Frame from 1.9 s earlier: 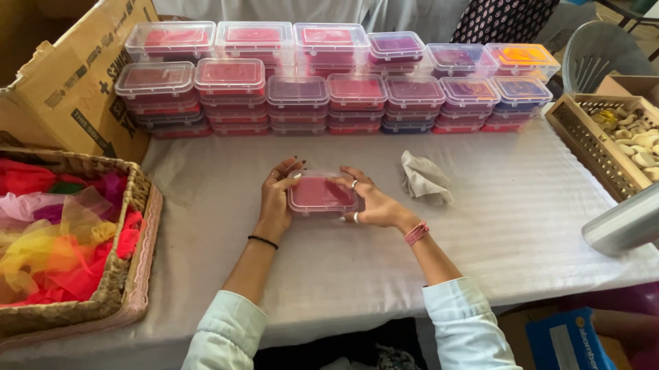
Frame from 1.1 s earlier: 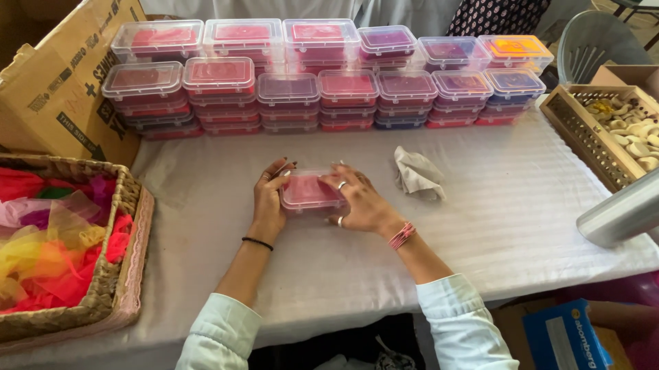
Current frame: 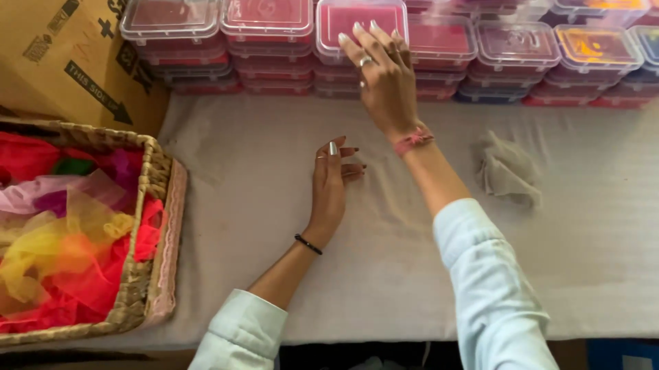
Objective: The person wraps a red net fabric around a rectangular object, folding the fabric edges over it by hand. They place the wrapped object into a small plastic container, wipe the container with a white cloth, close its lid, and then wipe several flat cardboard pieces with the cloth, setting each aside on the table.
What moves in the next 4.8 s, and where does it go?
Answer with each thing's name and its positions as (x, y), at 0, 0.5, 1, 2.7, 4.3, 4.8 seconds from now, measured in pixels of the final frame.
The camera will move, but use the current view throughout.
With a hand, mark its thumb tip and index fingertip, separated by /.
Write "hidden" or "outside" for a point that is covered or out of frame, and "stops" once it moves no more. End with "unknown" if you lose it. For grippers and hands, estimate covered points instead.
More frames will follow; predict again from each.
clear plastic container with pink-red contents: (361, 28) (355, 21) (377, 34) stops
right hand: (366, 59)/(344, 38) (368, 65)/(345, 26) (438, 182)/(436, 169) (463, 190)/(466, 162) (463, 199)/(466, 171) (482, 198)/(486, 171)

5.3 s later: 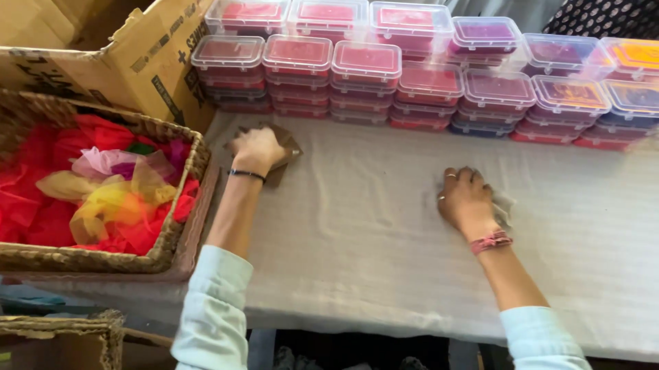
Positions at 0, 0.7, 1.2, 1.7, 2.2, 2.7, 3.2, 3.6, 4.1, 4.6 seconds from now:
white wiping cloth: (498, 209) (455, 171) (369, 171) (371, 175) (373, 174) (372, 172) (374, 172) (366, 185) (352, 176) (366, 165)
flat brown cardboard piece: hidden (366, 159) (368, 164) (374, 163) (376, 163) (376, 162) (375, 162) (364, 161) (367, 160) (371, 175)
small stack of brown cardboard pieces: (274, 152) (262, 163) stops
left hand: (297, 154)/(266, 137) (343, 155)/(372, 148) (345, 173)/(365, 170) (352, 172)/(371, 170) (354, 170)/(373, 166) (354, 169)/(373, 168) (352, 168)/(372, 165) (345, 164)/(367, 161) (340, 164)/(370, 168) (333, 161)/(373, 163)
right hand: (446, 192)/(452, 175) (455, 175)/(451, 161) (349, 197)/(343, 164) (352, 200)/(352, 166) (360, 200)/(355, 165) (366, 198)/(354, 164) (366, 197)/(353, 165) (360, 209)/(341, 182) (368, 196)/(345, 181) (381, 181)/(363, 166)

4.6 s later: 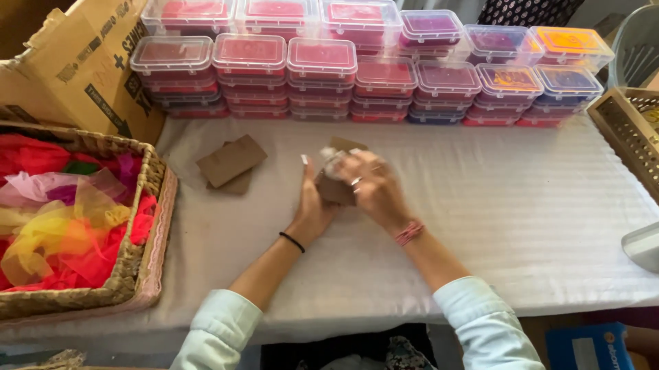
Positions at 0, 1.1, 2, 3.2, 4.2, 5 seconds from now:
white wiping cloth: (336, 162) (320, 179) (322, 171) (330, 147) (375, 148) (367, 167)
flat brown cardboard piece: (340, 173) (332, 161) (325, 155) (323, 185) (355, 184) (341, 173)
left hand: (299, 160)/(340, 161) (290, 157)/(330, 164) (286, 156)/(326, 155) (300, 162)/(323, 162) (338, 174)/(349, 171) (330, 174)/(323, 151)
right hand: (353, 177)/(335, 163) (342, 189)/(323, 183) (329, 205)/(311, 194) (329, 190)/(318, 160) (383, 145)/(373, 148) (365, 161)/(360, 147)

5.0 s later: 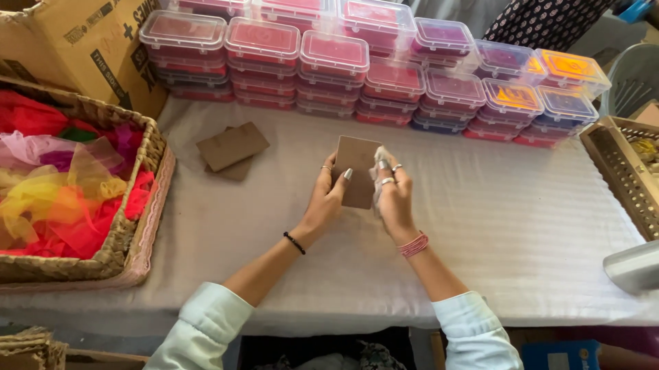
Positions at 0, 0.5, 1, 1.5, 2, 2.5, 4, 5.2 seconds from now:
white wiping cloth: (382, 170) (352, 172) (350, 160) (360, 151) (363, 150) (361, 148) (394, 167) (356, 159)
flat brown cardboard piece: (356, 172) (337, 151) (335, 167) (337, 175) (347, 189) (339, 178) (360, 177) (341, 162)
left hand: (346, 171)/(341, 148) (321, 155)/(321, 140) (321, 163)/(350, 157) (330, 161)/(354, 155) (343, 171)/(363, 170) (323, 164)/(345, 160) (352, 171)/(360, 183) (340, 169)/(340, 150)
right hand: (382, 164)/(378, 148) (359, 186)/(354, 157) (360, 184)/(356, 162) (350, 185)/(343, 157) (366, 183)/(362, 143) (350, 176)/(356, 143) (415, 148)/(400, 158) (354, 185)/(355, 160)

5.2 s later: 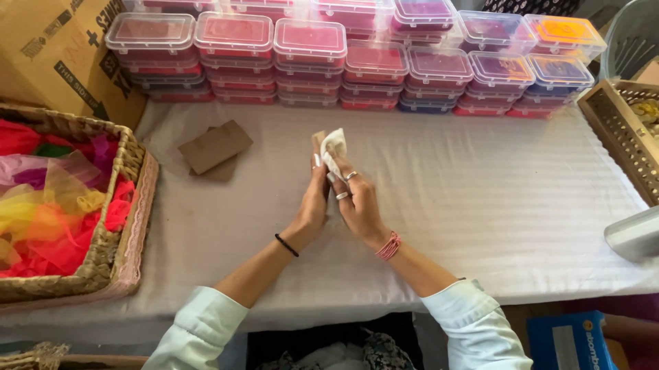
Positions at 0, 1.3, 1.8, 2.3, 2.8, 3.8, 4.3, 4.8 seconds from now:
white wiping cloth: (334, 150) (376, 146) (336, 185) (342, 194) (354, 129) (377, 164) (318, 154) (341, 157)
flat brown cardboard piece: (320, 154) (351, 180) (309, 144) (319, 154) (334, 169) (360, 191) (299, 154) (318, 158)
left hand: (319, 162)/(319, 142) (343, 171)/(346, 190) (292, 143)/(297, 143) (306, 147)/(307, 158) (330, 162)/(343, 157) (358, 179)/(359, 197) (299, 161)/(314, 167) (302, 153)/(313, 151)
right hand: (334, 177)/(332, 151) (388, 134)/(384, 144) (335, 173)/(329, 157) (344, 174)/(338, 160) (347, 158)/(346, 127) (388, 133)/(382, 142) (323, 195)/(310, 164) (348, 171)/(350, 137)

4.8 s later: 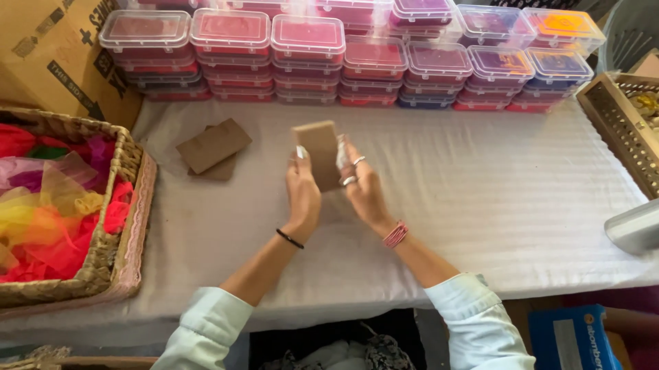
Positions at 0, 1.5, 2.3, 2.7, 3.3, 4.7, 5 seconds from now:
white wiping cloth: (342, 155) (319, 147) (386, 154) (316, 154) (339, 153) (345, 154) (378, 143)
flat brown cardboard piece: (319, 155) (304, 161) (360, 193) (296, 153) (315, 159) (351, 195) (361, 187)
left hand: (303, 151)/(315, 148) (289, 151)/(325, 147) (356, 180)/(368, 186) (296, 151)/(318, 154) (293, 150)/(308, 149) (352, 171)/(360, 175) (359, 174)/(367, 179)
right hand: (350, 169)/(352, 135) (314, 194)/(303, 157) (395, 131)/(395, 134) (326, 197)/(308, 164) (335, 167)/(336, 143) (363, 147)/(355, 146) (394, 129)/(387, 146)

